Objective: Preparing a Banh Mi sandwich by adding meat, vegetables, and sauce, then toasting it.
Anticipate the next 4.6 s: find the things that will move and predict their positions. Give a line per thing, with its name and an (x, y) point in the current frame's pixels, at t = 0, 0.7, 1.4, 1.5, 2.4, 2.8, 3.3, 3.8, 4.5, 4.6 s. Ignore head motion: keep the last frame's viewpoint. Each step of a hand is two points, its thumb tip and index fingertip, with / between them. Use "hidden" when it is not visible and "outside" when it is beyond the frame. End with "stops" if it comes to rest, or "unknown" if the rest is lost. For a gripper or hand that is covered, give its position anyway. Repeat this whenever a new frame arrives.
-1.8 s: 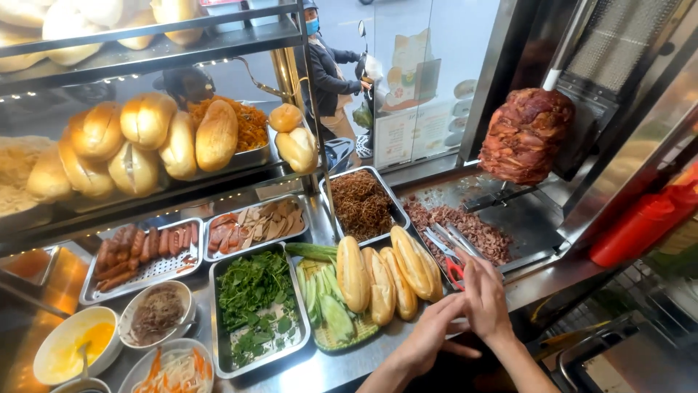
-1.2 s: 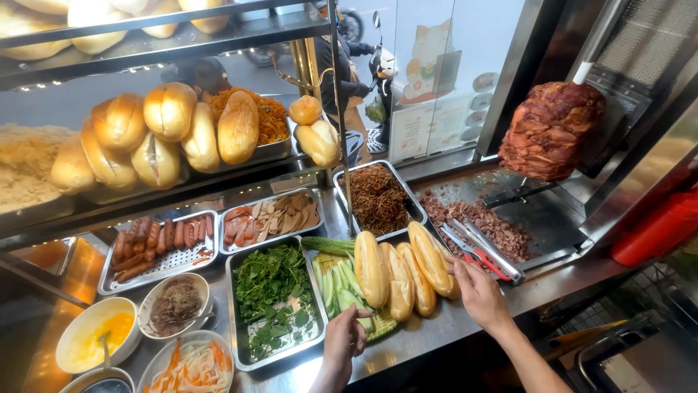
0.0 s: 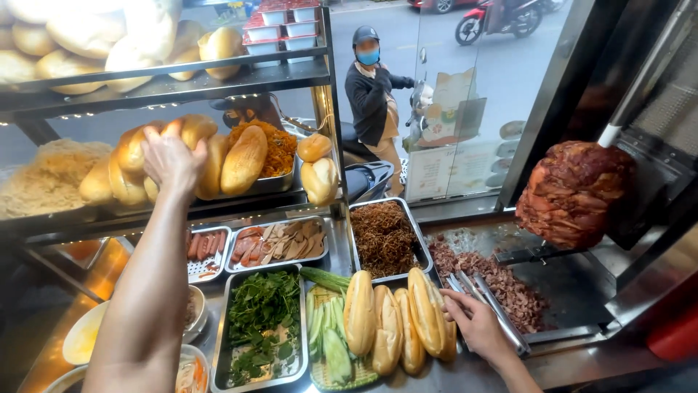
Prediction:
slit baguette roll: (190, 135) (323, 271) (358, 312) (365, 304) (433, 299) (383, 298) (185, 381) (161, 383) (226, 314) (220, 313)
metal tongs: (493, 309) (493, 309) (493, 309) (493, 309) (493, 309) (485, 289) (365, 302) (269, 339) (266, 318) (268, 320)
bunch of green herbs: hidden hidden hidden hidden hidden hidden hidden (237, 342) (224, 298) (213, 297)
left hand: (203, 139)/(180, 123) (331, 298)/(313, 272) (338, 317)/(338, 291) (334, 314)/(344, 280) (415, 319)/(429, 291) (410, 333)/(365, 293) outside outside/(132, 391) (258, 339)/(197, 319) (254, 332)/(190, 316)
right hand: (446, 302)/(440, 289) (383, 287)/(386, 253) (363, 312)/(378, 263) (393, 311)/(396, 261) (447, 317)/(451, 265) (488, 307)/(506, 292) (371, 325)/(374, 300) (274, 353)/(269, 332) (268, 338)/(270, 310) (269, 343)/(270, 318)

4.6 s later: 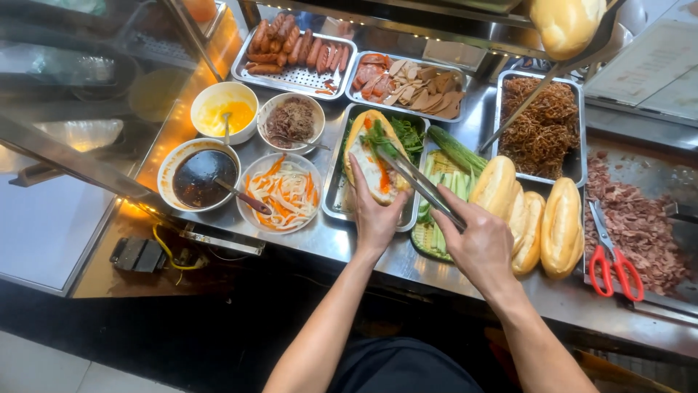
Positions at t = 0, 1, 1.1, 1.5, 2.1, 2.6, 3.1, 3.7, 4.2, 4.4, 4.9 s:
slit baguette roll: (376, 157) (313, 177) (314, 180) (335, 176) (360, 168) (374, 191) (393, 180) (409, 145) (389, 148) (382, 143) (361, 121)
metal tongs: (420, 183) (394, 207) (396, 202) (420, 196) (470, 212) (465, 260) (423, 233) (448, 135) (442, 105) (442, 102) (427, 93)
bunch of green herbs: (381, 139) (317, 186) (317, 190) (338, 183) (362, 173) (375, 195) (387, 189) (404, 150) (386, 154) (379, 149) (361, 123)
cucumber strips: hidden hidden hidden hidden (432, 210) (434, 216) (394, 170) (410, 148) (387, 155) (382, 148) (362, 125)
pale pork roll slice: hidden hidden hidden hidden hidden hidden hidden hidden hidden (426, 88) (371, 69)
left hand: (411, 193)/(347, 148) (344, 209)/(284, 175) (342, 212)/(285, 177) (357, 208)/(310, 169) (378, 206)/(330, 164) (381, 229)/(347, 183) (412, 228)/(369, 175) (419, 176)/(382, 131) (366, 138)/(380, 135) (360, 128)/(377, 130) (345, 102)/(361, 108)
right hand: (433, 214)/(437, 187) (407, 232)/(408, 208) (407, 227)/(408, 204) (431, 221)/(434, 198) (471, 230)/(487, 214) (466, 284)/(482, 266) (423, 264)/(437, 241) (451, 146)/(445, 147) (437, 121)/(450, 114) (445, 117)/(454, 108) (443, 100)/(443, 89)

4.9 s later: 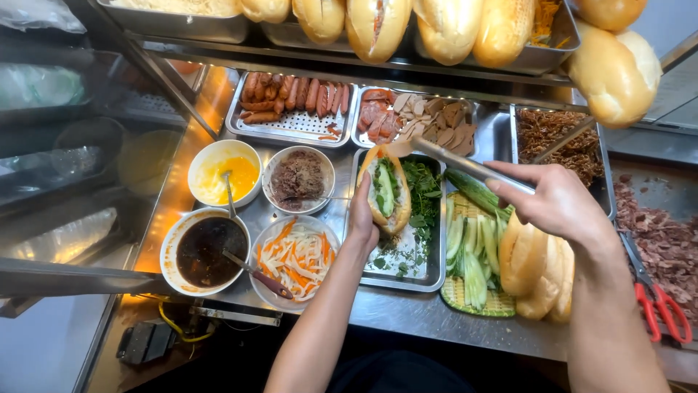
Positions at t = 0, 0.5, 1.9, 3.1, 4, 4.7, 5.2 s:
slit baguette roll: (385, 189) (368, 198) (343, 174) (373, 171) (374, 168) (291, 180) (265, 171)
metal tongs: (464, 166) (400, 126) (402, 117) (474, 136) (464, 125) (358, 118) (335, 119)
bunch of green herbs: (385, 190) (367, 207) (343, 179) hidden hidden hidden hidden
cucumber strips: (384, 189) (368, 205) (343, 181) (374, 189) (377, 189) (302, 202) (279, 196)
pale pork roll slice: (400, 147) (366, 173) (332, 150) (362, 145) (363, 140) (274, 154) (251, 146)
pink ham slice: hidden hidden (379, 112) (370, 170) (371, 166) (288, 180) (263, 174)
sausage piece: hidden hidden hidden hidden hidden (334, 97) (299, 103)
left hand: (368, 174)/(382, 171) (344, 183)/(362, 179) (315, 163)/(330, 155) (376, 181)/(367, 161) (378, 187)/(364, 154) (294, 209)/(280, 174) (254, 178)/(260, 162)
right hand: (490, 185)/(485, 164) (407, 147)/(415, 131) (410, 132)/(416, 124) (483, 150)/(489, 147) (483, 143)/(486, 138) (364, 129)/(370, 120) (334, 146)/(347, 131)

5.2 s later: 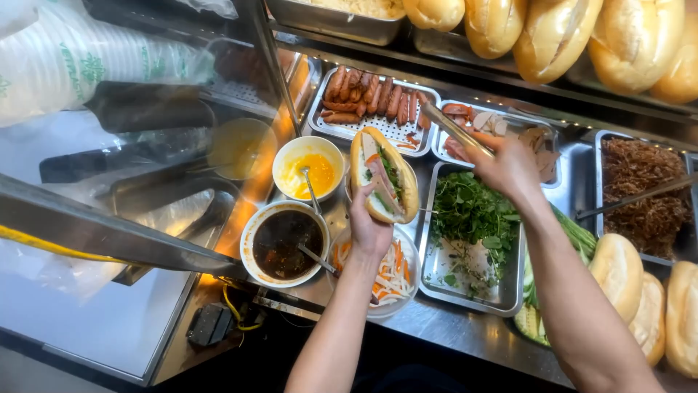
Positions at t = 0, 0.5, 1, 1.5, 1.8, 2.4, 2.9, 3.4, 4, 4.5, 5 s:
slit baguette roll: (383, 175) (462, 189) outside outside outside outside outside outside (539, 304) (350, 229) (346, 147)
metal tongs: (456, 131) (528, 230) outside outside outside outside outside outside outside outside (488, 18)
cucumber strips: (385, 201) (457, 218) outside outside outside outside outside hidden hidden hidden hidden
pale pork roll slice: (369, 147) (455, 158) outside outside hidden hidden hidden hidden hidden hidden hidden
pink ham slice: (380, 177) (457, 194) outside outside outside hidden hidden hidden hidden hidden hidden
sausage piece: (424, 111) (500, 187) outside outside outside outside outside outside (564, 298) (364, 221) (359, 140)
clump of chopped roast pork: hidden hidden hidden outside outside outside outside outside (532, 301) (345, 230) (340, 146)
tuft of pale pork floss: hidden hidden hidden hidden hidden hidden hidden hidden hidden outside (361, 3)
left hand: (375, 180)/(374, 164) (447, 205)/(449, 182) (688, 327)/outside outside outside outside outside outside (536, 341)/(523, 280) (336, 263)/(342, 211) (324, 159)/(342, 136)
right hand: (454, 158)/(462, 144) (548, 276)/(555, 243) outside outside outside outside outside outside outside (461, 1)/outside (518, 49)/(534, 3)

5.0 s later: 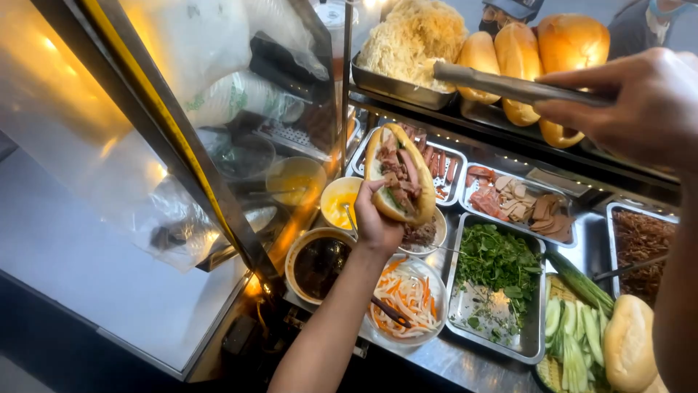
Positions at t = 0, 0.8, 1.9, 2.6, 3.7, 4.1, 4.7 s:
slit baguette roll: (399, 174) (417, 191) (389, 183) (409, 214) (380, 325) (353, 320) (348, 315)
metal tongs: (518, 88) (487, 185) (477, 57) (458, 241) (498, 365) (459, 323) (424, 315)
sausage piece: (410, 169) (433, 189) hidden hidden hidden hidden hidden
clump of chopped roast pork: (395, 172) (415, 191) (385, 183) hidden hidden hidden hidden
tuft of pale pork floss: (436, 72) (409, 160) (381, 156) (399, 191) (373, 305) (351, 324) (346, 318)
bunch of pickled carrot and daikon: hidden hidden hidden hidden hidden (406, 316) (392, 305)
left hand: (382, 180)/(396, 166) (401, 205)/(410, 185) (371, 186)/(389, 174) (385, 222)/(398, 205) (362, 348)/(367, 318) (332, 346)/(340, 310) (328, 331)/(337, 305)
right hand: (539, 108)/(548, 83) (507, 217)/(505, 179) (495, 78)/(503, 53) (482, 280)/(487, 240) (520, 388)/(501, 346) (474, 344)/(473, 311) (441, 336)/(436, 309)

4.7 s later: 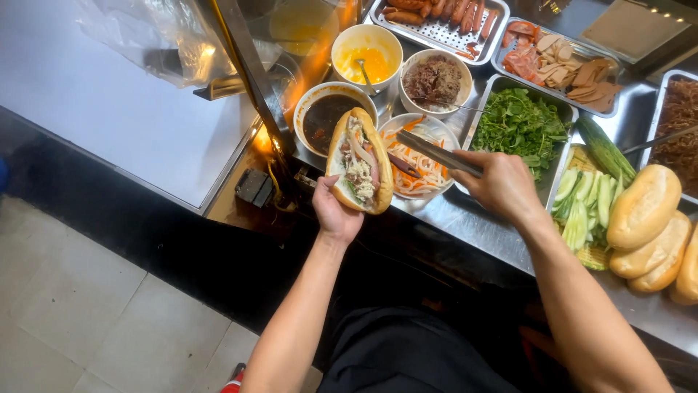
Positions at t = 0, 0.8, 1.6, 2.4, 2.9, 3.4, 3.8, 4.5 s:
slit baguette roll: (359, 160) (379, 145) (394, 138) (307, 175) (298, 175) (305, 169) (320, 121) (337, 137)
metal tongs: (438, 154) (474, 164) (427, 168) (416, 168) (412, 181) stops
sauce ladle with brown handle: (397, 162) (397, 162) (397, 162) (397, 162) (372, 113) (392, 96) (433, 94) (431, 75)
tuft of pale pork floss: (357, 164) (378, 146) hidden hidden hidden hidden hidden hidden
bunch of pickled carrot and daikon: (406, 142) (402, 120) (387, 128) (307, 182) (296, 181) (302, 173) (316, 118) (327, 132)
left hand: (338, 172)/(348, 152) (359, 159)/(373, 136) (374, 160)/(378, 137) (306, 221)/(292, 171) (294, 219)/(283, 170) (295, 206)/(300, 164) (314, 150)/(310, 113) (320, 189)/(329, 135)
right hand: (452, 178)/(450, 155) (490, 197)/(488, 164) (440, 198)/(446, 170) (405, 198)/(422, 154) (392, 127)/(392, 115) (438, 96)/(436, 94) (502, 90)/(494, 91) (516, 104)/(511, 92)

